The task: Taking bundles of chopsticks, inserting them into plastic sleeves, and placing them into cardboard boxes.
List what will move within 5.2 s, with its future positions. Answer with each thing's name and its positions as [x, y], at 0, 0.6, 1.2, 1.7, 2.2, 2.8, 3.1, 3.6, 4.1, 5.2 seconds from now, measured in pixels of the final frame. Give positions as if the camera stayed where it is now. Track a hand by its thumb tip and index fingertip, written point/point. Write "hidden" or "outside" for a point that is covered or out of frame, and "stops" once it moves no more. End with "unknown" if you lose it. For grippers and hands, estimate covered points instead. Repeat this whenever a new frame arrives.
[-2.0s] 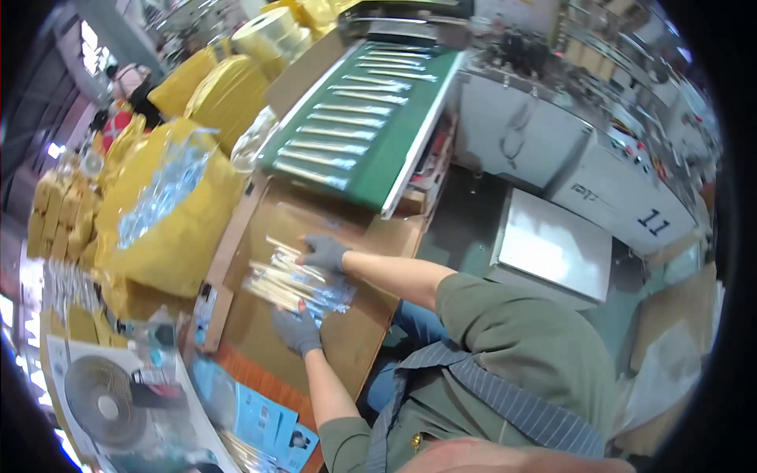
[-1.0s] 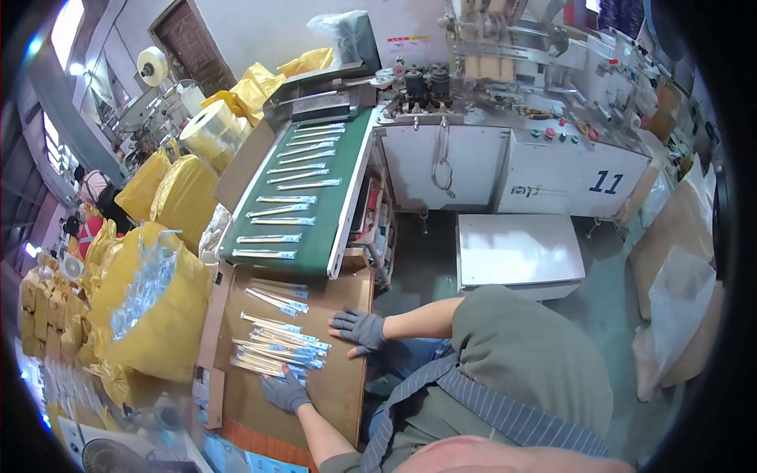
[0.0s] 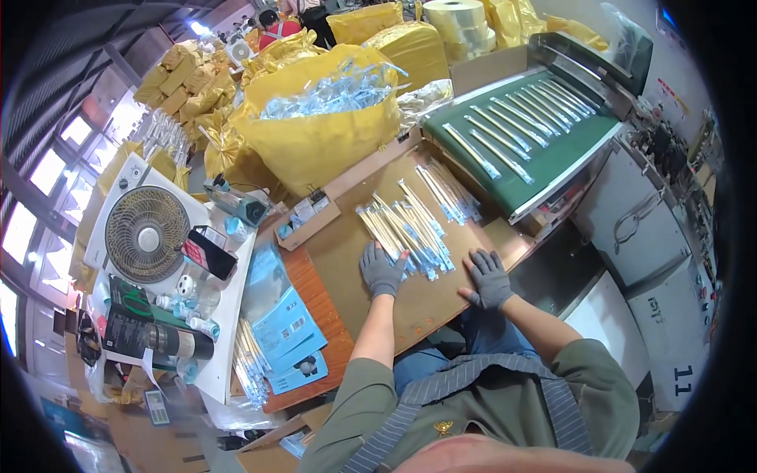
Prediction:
bundle of wrapped chopsticks: [406, 232] [406, 232] [406, 232] [406, 232] [406, 232] [406, 232] [402, 238] [410, 238] [403, 241] [441, 355]
left hand: [406, 253]/[376, 241] [407, 255]/[378, 243] [402, 258]/[374, 244] [400, 256]/[372, 241] [401, 261]/[375, 242] [413, 258]/[390, 242] [390, 253]/[373, 244] [386, 210]/[398, 211] [379, 212]/[397, 220] [330, 346]/[327, 341]
right hand: [462, 292]/[469, 258] [460, 291]/[467, 259] [453, 297]/[458, 270] [453, 294]/[458, 268] [497, 220]/[501, 192] [526, 146]/[526, 139] [421, 195]/[429, 179] [400, 205]/[422, 198] [387, 227]/[397, 229] [406, 316]/[411, 323]

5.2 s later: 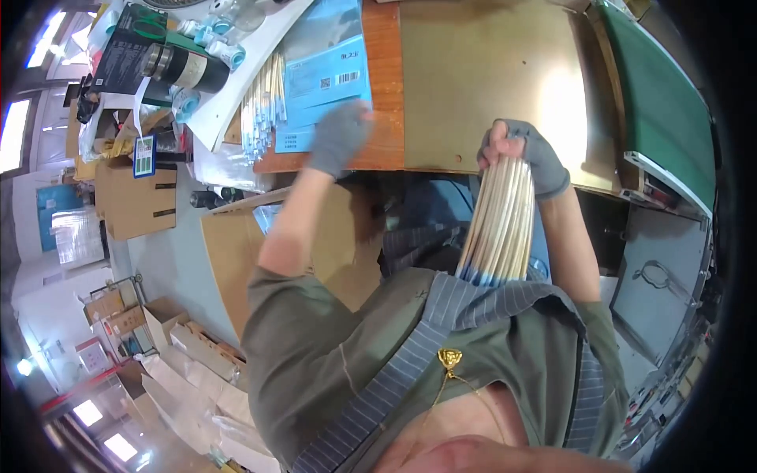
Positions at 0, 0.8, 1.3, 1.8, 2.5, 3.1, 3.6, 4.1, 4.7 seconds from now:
bundle of wrapped chopsticks: [500, 213] [491, 210] [488, 213] [478, 215] [479, 216] [531, 111] [248, 230] [308, 274] hidden
blue plastic sleeve: [325, 50] [328, 51] [340, 46] [408, 99] [466, 144] [501, 79] [269, 268] [310, 281] hidden
left hand: [370, 121]/[368, 114] [308, 55]/[306, 58] [354, 76]/[345, 79] [456, 130]/[454, 131] [469, 223]/[471, 220] [387, 41]/[426, 41] [232, 293]/[245, 260] [300, 310]/[299, 307] [502, 126]/[485, 85]
right hand: [502, 141]/[499, 153] [489, 137]/[484, 147] [481, 140]/[475, 147] [478, 145]/[462, 131] [496, 238]/[496, 224] outside [347, 376]/[335, 358] [408, 233]/[393, 217] [547, 213]/[550, 201]

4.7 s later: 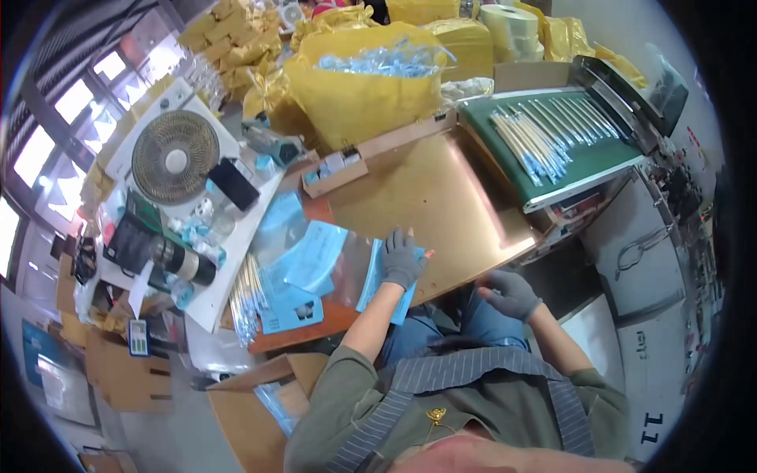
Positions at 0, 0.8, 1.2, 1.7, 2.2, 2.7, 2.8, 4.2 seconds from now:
bundle of wrapped chopsticks: [530, 144] [530, 144] [451, 174] [436, 195] stops
left hand: [429, 253]/[406, 229] [423, 209]/[401, 200] [453, 201]/[434, 190] [407, 209]/[392, 203] [414, 209]/[402, 202] stops
right hand: [481, 292]/[482, 283] [506, 231]/[520, 211] [458, 219]/[464, 197] [482, 249]/[491, 232] [465, 265]/[483, 238] stops

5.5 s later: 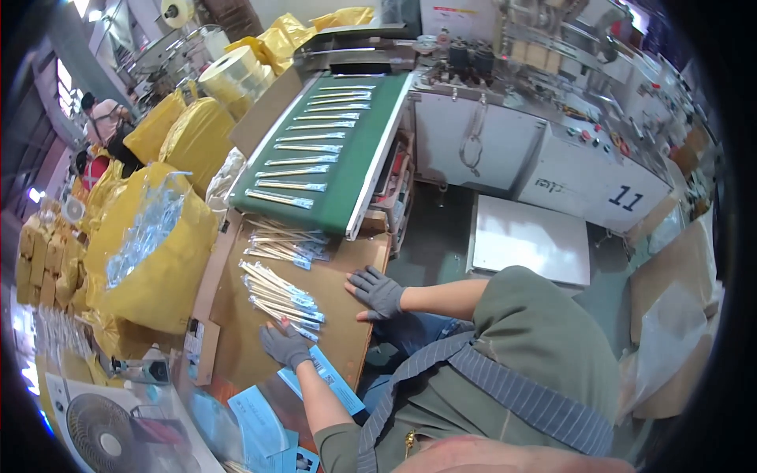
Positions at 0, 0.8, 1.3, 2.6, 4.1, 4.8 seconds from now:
bundle of wrapped chopsticks: [282, 298] [282, 298] [285, 293] [376, 348] [390, 386] [265, 409]
blue plastic sleeve: [290, 404] [290, 404] [290, 404] [290, 404] [329, 380] [255, 388]
left hand: [284, 320]/[267, 324] [297, 319]/[270, 320] [288, 309]/[268, 313] [345, 331]/[354, 310] [362, 404]/[353, 404] [220, 440]/[229, 436]
right hand: [360, 318]/[348, 283] [346, 115]/[363, 84] [294, 225]/[281, 214] [324, 336]/[307, 329] [351, 377]/[347, 386] [207, 365]/[204, 369]

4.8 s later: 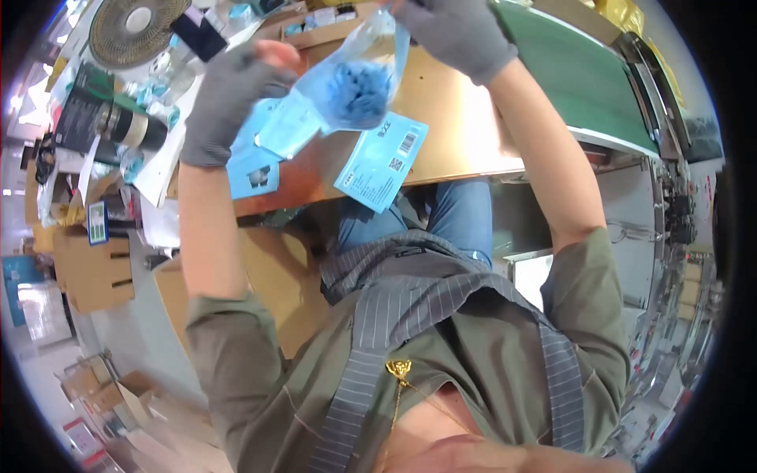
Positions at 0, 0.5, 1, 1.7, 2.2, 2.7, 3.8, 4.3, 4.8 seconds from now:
bundle of wrapped chopsticks: [358, 92] [221, 206] [234, 324] hidden hidden hidden hidden hidden hidden
blue plastic sleeve: [355, 80] [260, 274] [237, 338] hidden hidden hidden hidden hidden hidden
blue plastic sleeve: [337, 148] [337, 148] [337, 148] [345, 132] [320, 109] stops
left hand: [266, 67]/[274, 76] [204, 305]/[196, 268] [269, 303]/[256, 311] [413, 184]/[402, 144] [329, 181]/[342, 157] [423, 125]/[411, 103] [420, 115]/[403, 96] unknown
right hand: [389, 6]/[380, 6] [264, 369]/[202, 365] [303, 236]/[258, 208] [459, 184]/[459, 176] [359, 168]/[363, 135] [442, 162]/[454, 139] stops

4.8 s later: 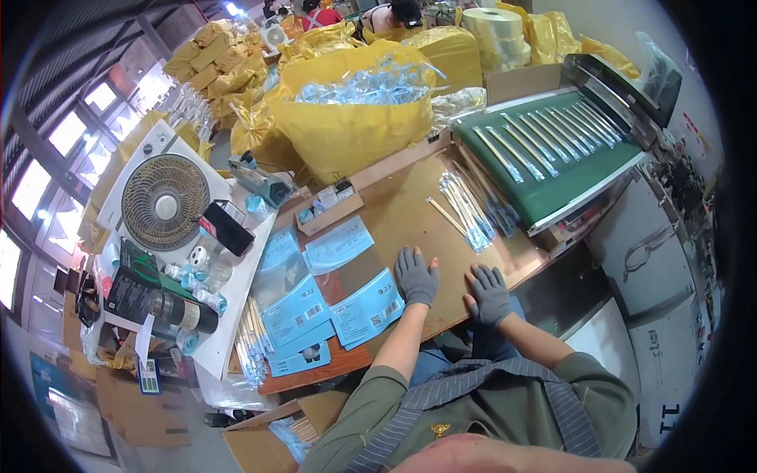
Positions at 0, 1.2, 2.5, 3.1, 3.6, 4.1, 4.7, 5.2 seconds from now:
bundle of wrapped chopsticks: [468, 210] [469, 209] [440, 225] stops
left hand: [434, 260]/[416, 248] [433, 261]/[415, 250] [437, 249]/[413, 235] stops

